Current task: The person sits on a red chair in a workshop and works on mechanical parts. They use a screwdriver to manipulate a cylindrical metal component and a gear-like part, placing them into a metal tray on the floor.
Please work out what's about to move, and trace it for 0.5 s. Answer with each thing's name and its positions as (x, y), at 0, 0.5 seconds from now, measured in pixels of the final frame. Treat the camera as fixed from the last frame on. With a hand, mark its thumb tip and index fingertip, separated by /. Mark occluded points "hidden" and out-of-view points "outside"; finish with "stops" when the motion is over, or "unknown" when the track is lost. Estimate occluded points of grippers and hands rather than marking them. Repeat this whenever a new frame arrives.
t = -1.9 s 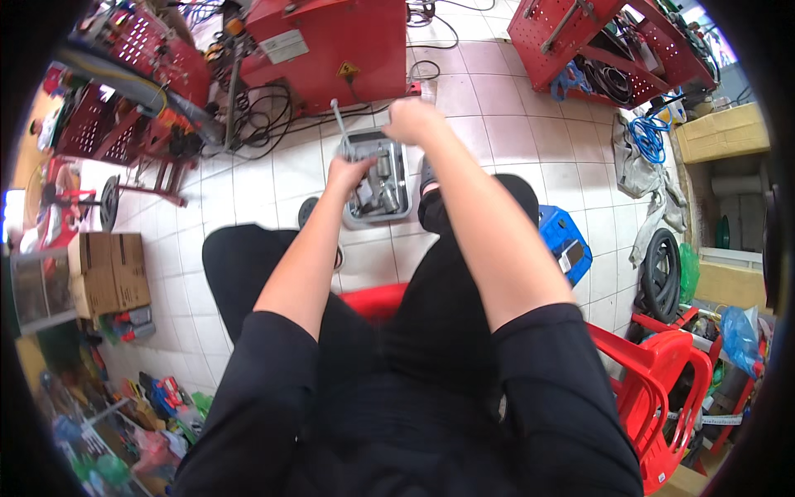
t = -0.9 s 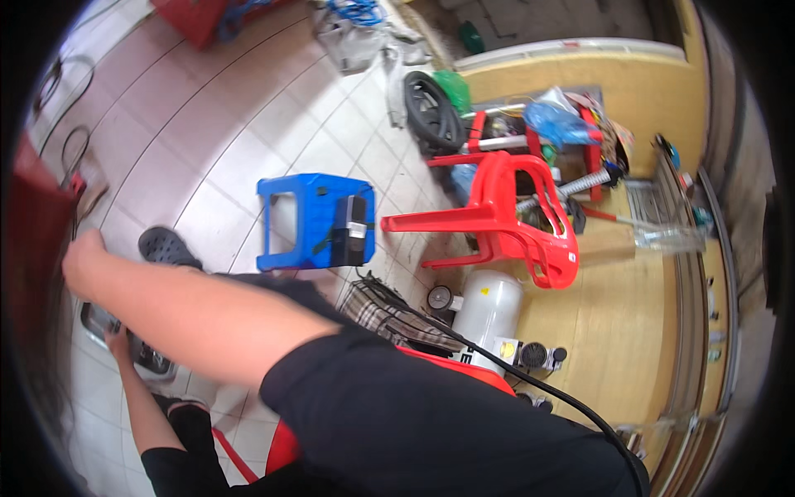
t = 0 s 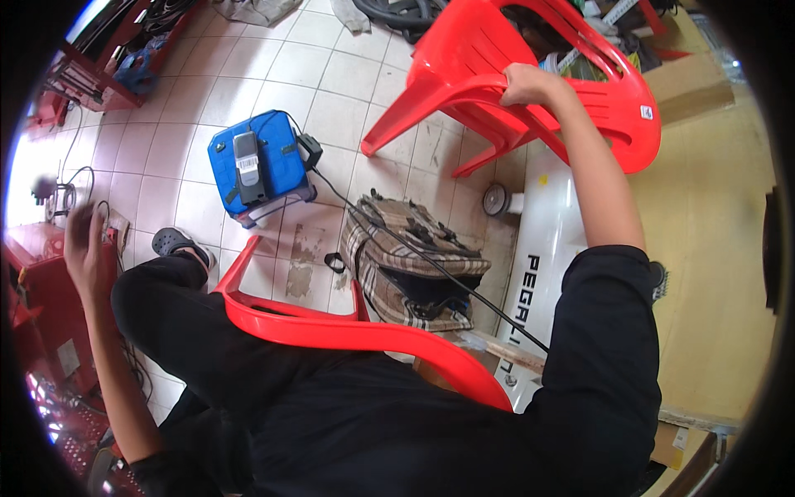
left hand: (95, 219)/(93, 205) (447, 143)/(449, 112)
right hand: (506, 103)/(517, 96) (507, 133)/(509, 104)

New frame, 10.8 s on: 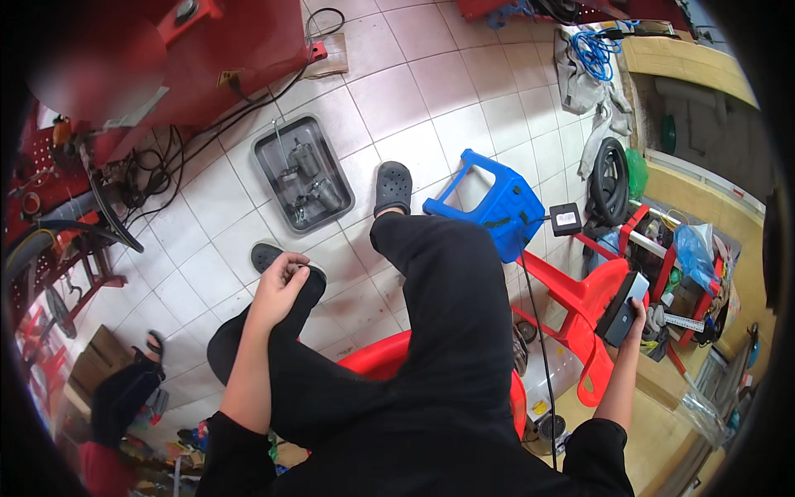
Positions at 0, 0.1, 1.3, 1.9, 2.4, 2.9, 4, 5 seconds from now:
cylindrical metal part with gear and long rod: (289, 174) (289, 174) (289, 174) (289, 174) (289, 174) (289, 174) (288, 175) (277, 209)
dark gray phone-like device: (624, 307) (620, 307) (497, 201) (509, 215) (504, 197) hidden hidden hidden
left hand: (305, 268)/(305, 264) (305, 273)/(305, 266) (333, 412)/(327, 400) (358, 392)/(351, 376) (363, 395)/(355, 379) (293, 295)/(285, 288) (301, 175)/(282, 178) (290, 217)/(272, 197)
right hand: (632, 299)/(616, 296) (630, 295)/(614, 292) (483, 213)/(505, 204) (495, 218)/(533, 199) (495, 205)/(518, 197) (495, 193)/(520, 181) (326, 234)/(326, 228) (365, 353)/(373, 336)

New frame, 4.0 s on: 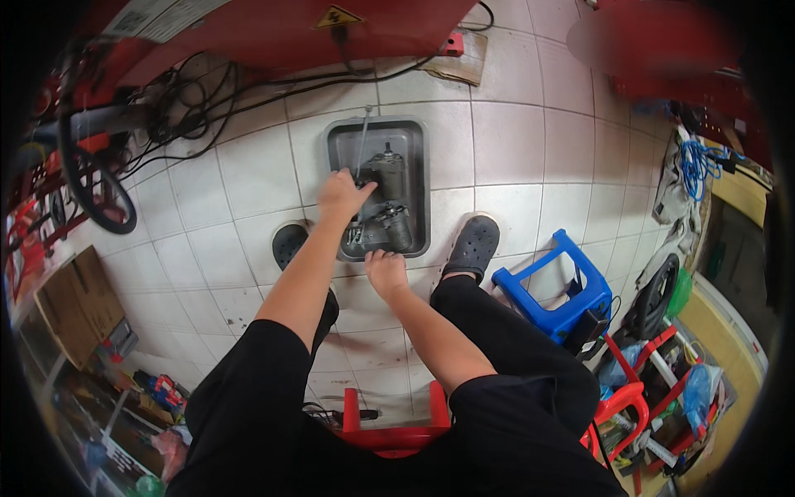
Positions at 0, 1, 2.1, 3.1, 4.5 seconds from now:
cylindrical metal part with gear and long rod: (358, 181) (343, 249) outside outside outside
left hand: (374, 188)/(347, 180) (358, 267)/(340, 223) outside outside outside
right hand: (374, 266)/(375, 257) (377, 429)/(390, 409) unknown

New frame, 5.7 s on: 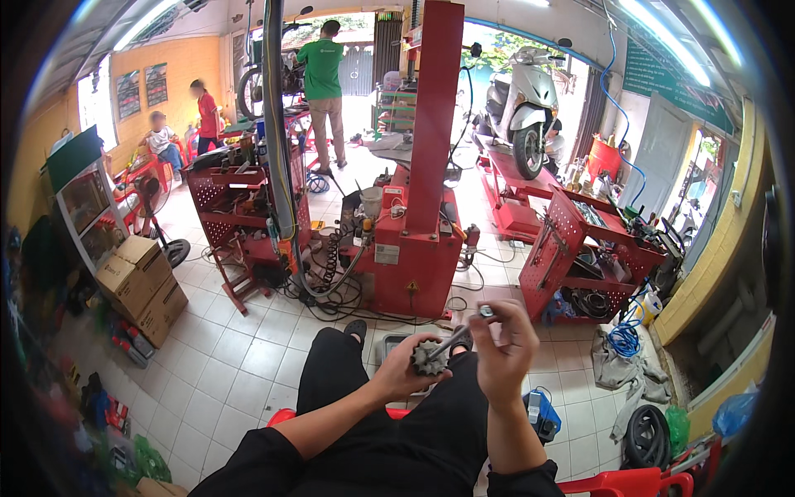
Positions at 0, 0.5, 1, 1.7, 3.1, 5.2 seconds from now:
cylindrical metal part with gear and long rod: (430, 358) (416, 376) (432, 369) (429, 377) stops
left hand: (447, 378)/(436, 339) (437, 400)/(432, 354) (450, 395)/(449, 338) (443, 405)/(435, 353) (447, 404)/(436, 354) (440, 401)/(429, 352)
right hand: (468, 323)/(478, 305) (423, 380)/(435, 364) (442, 368)/(448, 359) (438, 363)/(449, 364) (443, 355)/(453, 356) (431, 359)/(443, 357)

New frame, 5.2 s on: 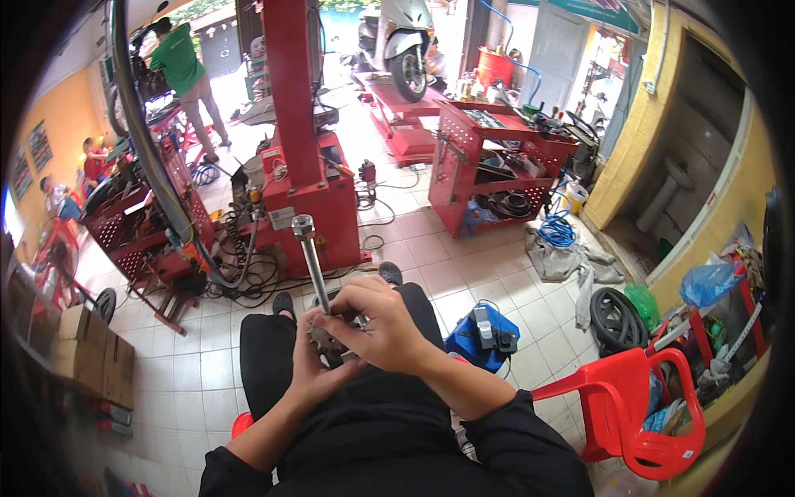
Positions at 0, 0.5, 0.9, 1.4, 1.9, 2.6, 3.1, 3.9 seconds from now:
cylindrical metal part with gear and long rod: (333, 337) (342, 354) (334, 341) (340, 347) (343, 337) (333, 331) (337, 324) (331, 333)
left hand: (362, 359)/(330, 311) (322, 328)/(357, 329) (311, 320)/(352, 323) (344, 333)/(358, 329) (363, 359)/(353, 330) (359, 345)/(336, 313) (350, 353)/(331, 304) (348, 354)/(329, 305)
right hand: (324, 321)/(336, 314) (331, 283)/(335, 290) (327, 280)/(330, 290) (335, 282)/(329, 285) (349, 284)/(347, 257) (329, 314)/(332, 307) (334, 304)/(338, 296) (329, 311)/(329, 299)

